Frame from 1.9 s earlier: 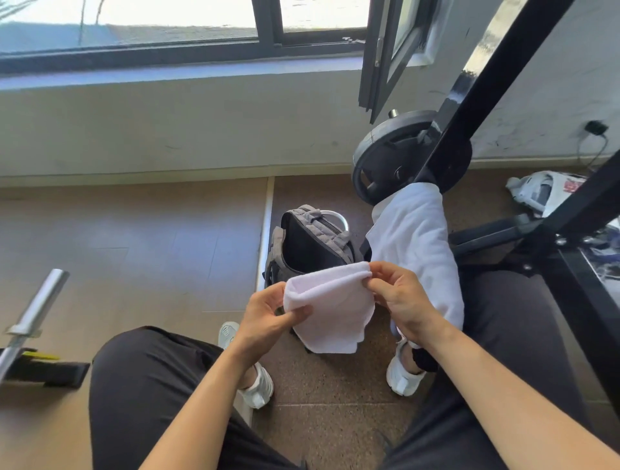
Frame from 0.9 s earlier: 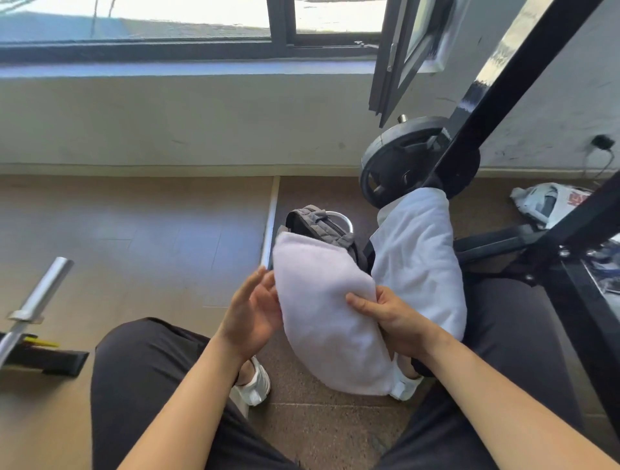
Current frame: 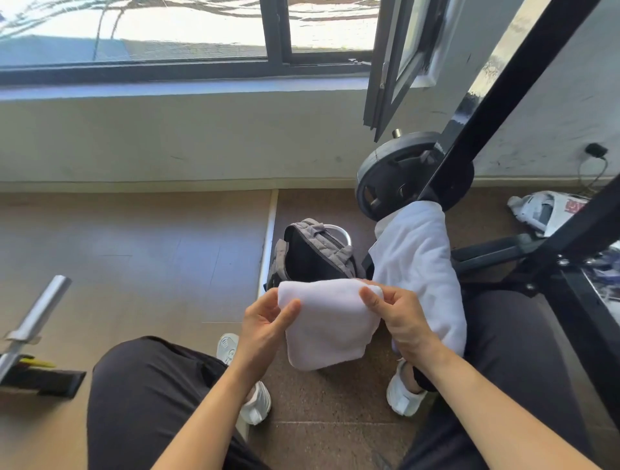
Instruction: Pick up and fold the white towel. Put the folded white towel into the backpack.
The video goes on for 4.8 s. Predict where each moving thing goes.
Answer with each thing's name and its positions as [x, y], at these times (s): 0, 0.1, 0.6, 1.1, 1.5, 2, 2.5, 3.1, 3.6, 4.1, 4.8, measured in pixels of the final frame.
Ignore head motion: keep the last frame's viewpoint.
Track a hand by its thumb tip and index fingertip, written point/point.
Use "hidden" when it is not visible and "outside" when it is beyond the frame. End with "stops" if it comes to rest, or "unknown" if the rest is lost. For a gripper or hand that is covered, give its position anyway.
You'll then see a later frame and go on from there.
white towel: [327, 320] [327, 317] [329, 315] [327, 312] [330, 337] [333, 343] [323, 328] [341, 300] [292, 249] [313, 269] [302, 300]
gray backpack: [312, 255] [312, 255] [312, 255] [312, 255] [312, 255] [312, 255] [312, 255] [312, 255] [259, 239] [267, 242] [285, 247]
left hand: [301, 300]/[303, 292] [307, 309]/[301, 286] [312, 317]/[289, 289] [306, 307]/[306, 288] [307, 323]/[305, 326] [294, 312]/[314, 292] [305, 298]/[310, 291] [300, 273]/[301, 265] [288, 287]/[281, 272] [274, 299]/[259, 277] [277, 294]/[267, 271]
right hand: [359, 288]/[353, 295] [361, 289]/[355, 288] [349, 311]/[352, 279] [359, 313]/[349, 294] [359, 293]/[338, 302] [342, 358]/[336, 335] [332, 357]/[318, 299] [339, 316]/[333, 283] [287, 261]/[286, 239] [315, 279]/[307, 267] [307, 308]/[297, 293]

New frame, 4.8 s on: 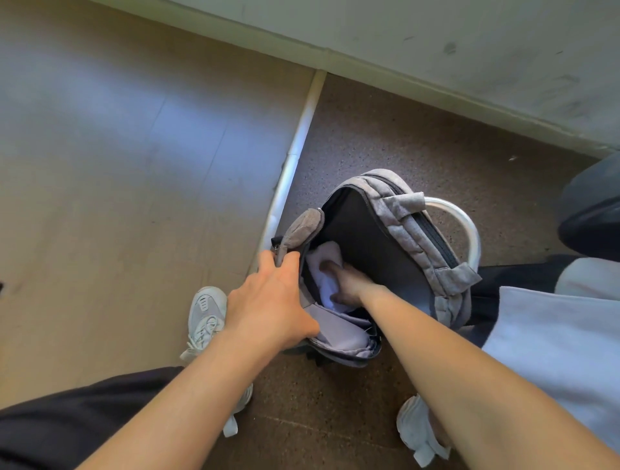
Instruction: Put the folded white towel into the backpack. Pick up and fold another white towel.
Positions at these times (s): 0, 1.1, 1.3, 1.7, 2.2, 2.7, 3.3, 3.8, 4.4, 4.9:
white towel: [325, 274] hidden hidden hidden [363, 297] [363, 297] [363, 297] [363, 297] hidden hidden
white towel: [562, 354] [562, 354] [562, 354] [562, 354] [562, 354] [551, 362] [585, 458] outside outside [385, 469]
gray backpack: [368, 266] [382, 271] [392, 280] [440, 356] stops
left hand: [308, 320]/[296, 260] [340, 309]/[333, 251] [360, 303]/[346, 243] [490, 376]/[490, 354] outside outside outside outside unknown
right hand: [333, 297]/[323, 266] [352, 286]/[339, 272] [395, 306]/[383, 290] outside outside outside outside unknown

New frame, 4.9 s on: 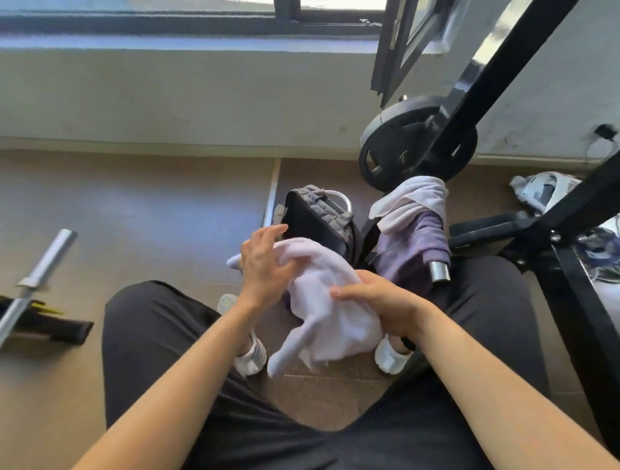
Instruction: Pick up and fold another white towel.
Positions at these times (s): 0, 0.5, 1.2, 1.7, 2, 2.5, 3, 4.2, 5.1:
white towel: [320, 302] [366, 273] [329, 280] [294, 267] [298, 265] [299, 265] [322, 281] [326, 282] [306, 284]
left hand: [301, 256]/[288, 234] [314, 286]/[319, 305] [254, 248]/[260, 269] [213, 239]/[220, 234] [213, 235]/[221, 236] [207, 236]/[219, 240] [296, 263]/[295, 256] [307, 267]/[306, 260] [255, 236]/[288, 241]
right hand: [326, 295]/[316, 294] [365, 266]/[347, 258] [363, 262]/[366, 265] [365, 258]/[359, 250] [374, 249]/[381, 246] [379, 243]/[380, 239] [346, 263]/[350, 261] [359, 254]/[348, 247] [326, 295]/[322, 288]

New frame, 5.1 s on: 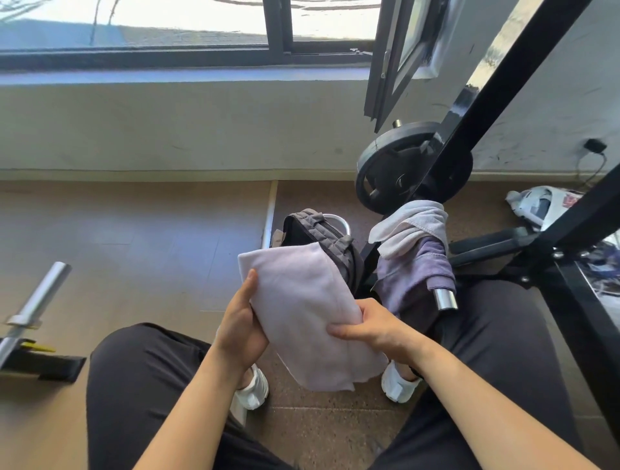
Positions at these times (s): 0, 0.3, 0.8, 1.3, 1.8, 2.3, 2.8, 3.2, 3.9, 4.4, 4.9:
white towel: [308, 315] [312, 313] [325, 324] [322, 323] [330, 327] [329, 299] [329, 303] [328, 312] [325, 314] [325, 340] [344, 314]
left hand: [254, 269]/[288, 271] [248, 266]/[278, 261] [308, 303]/[297, 305] [301, 330]/[299, 303] [306, 301]/[314, 308] [312, 311]/[321, 300] [306, 310]/[305, 282] [296, 313]/[297, 302] [307, 301]/[308, 292] [311, 308]/[312, 293] [301, 294]/[301, 279]
right hand: [329, 328]/[325, 321] [338, 311]/[330, 310] [351, 303]/[361, 298] [350, 328]/[339, 298] [348, 297]/[343, 297] [361, 285]/[336, 280] [348, 307]/[342, 295] [349, 302]/[330, 287] [357, 332]/[335, 321] [328, 365]/[304, 310] [347, 329]/[332, 288]

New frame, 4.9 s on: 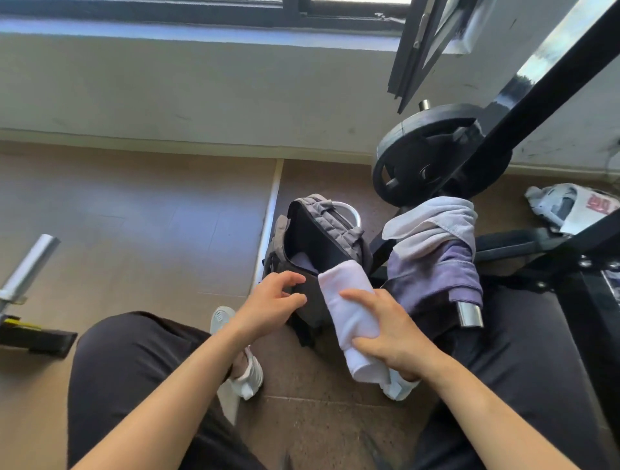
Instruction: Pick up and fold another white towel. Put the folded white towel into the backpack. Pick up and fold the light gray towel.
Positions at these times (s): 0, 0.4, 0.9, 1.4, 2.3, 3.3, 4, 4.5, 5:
white towel: [353, 320] [351, 293] [325, 238] [294, 258] [291, 284] hidden [303, 264] stops
light gray towel: [432, 223] [432, 223] [432, 223] [432, 223] [432, 223] [432, 223] [444, 223] [388, 200] [339, 226]
gray backpack: [312, 254] [312, 254] [293, 234] [291, 228] [300, 235] [320, 270] stops
left hand: [306, 294]/[306, 275] [301, 256]/[298, 247] [297, 270]/[289, 238] [280, 278]/[266, 230] [280, 280]/[267, 232] [312, 245]/[312, 243] [438, 236]/[440, 218] [352, 160]/[363, 162] [279, 208]/[297, 213]
right hand: [355, 337]/[340, 290] [347, 304]/[343, 263] [317, 252]/[319, 222] [297, 273]/[289, 254] [296, 292]/[284, 279] [344, 257]/[336, 241] [445, 264]/[471, 244] [448, 259]/[470, 241] [440, 257]/[449, 242]

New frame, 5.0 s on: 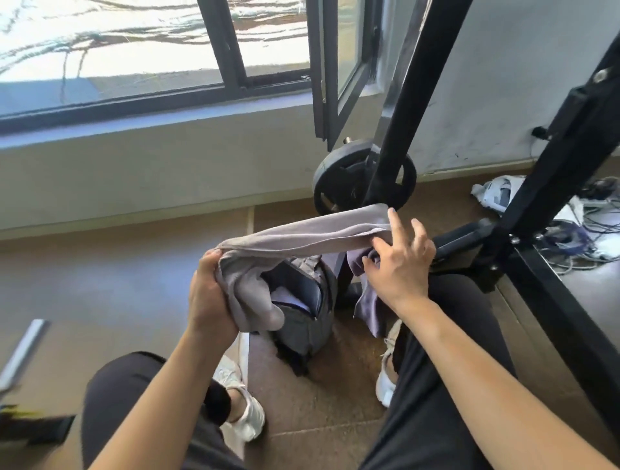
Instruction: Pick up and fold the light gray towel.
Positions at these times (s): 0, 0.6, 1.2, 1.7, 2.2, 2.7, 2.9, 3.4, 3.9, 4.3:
light gray towel: [286, 252] [265, 241] [305, 319] [295, 319] [284, 373] [307, 349] [305, 325] [292, 369] [300, 347] [291, 366]
left hand: [222, 247]/[244, 248] [214, 278]/[224, 274] [257, 349]/[254, 333] [225, 323]/[229, 330] [282, 330]/[292, 338] [283, 353]/[284, 349] [269, 333]/[267, 334] [289, 338]/[293, 321] [281, 329]/[288, 318] [277, 328]/[276, 316]
right hand: [371, 259]/[377, 246] [298, 216]/[294, 188] [329, 291]/[324, 272] [328, 298]/[333, 274] [297, 349]/[286, 302] [317, 319]/[311, 311] [328, 308]/[324, 291] [300, 321]/[293, 308] [307, 317]/[298, 300] [286, 336]/[289, 331]

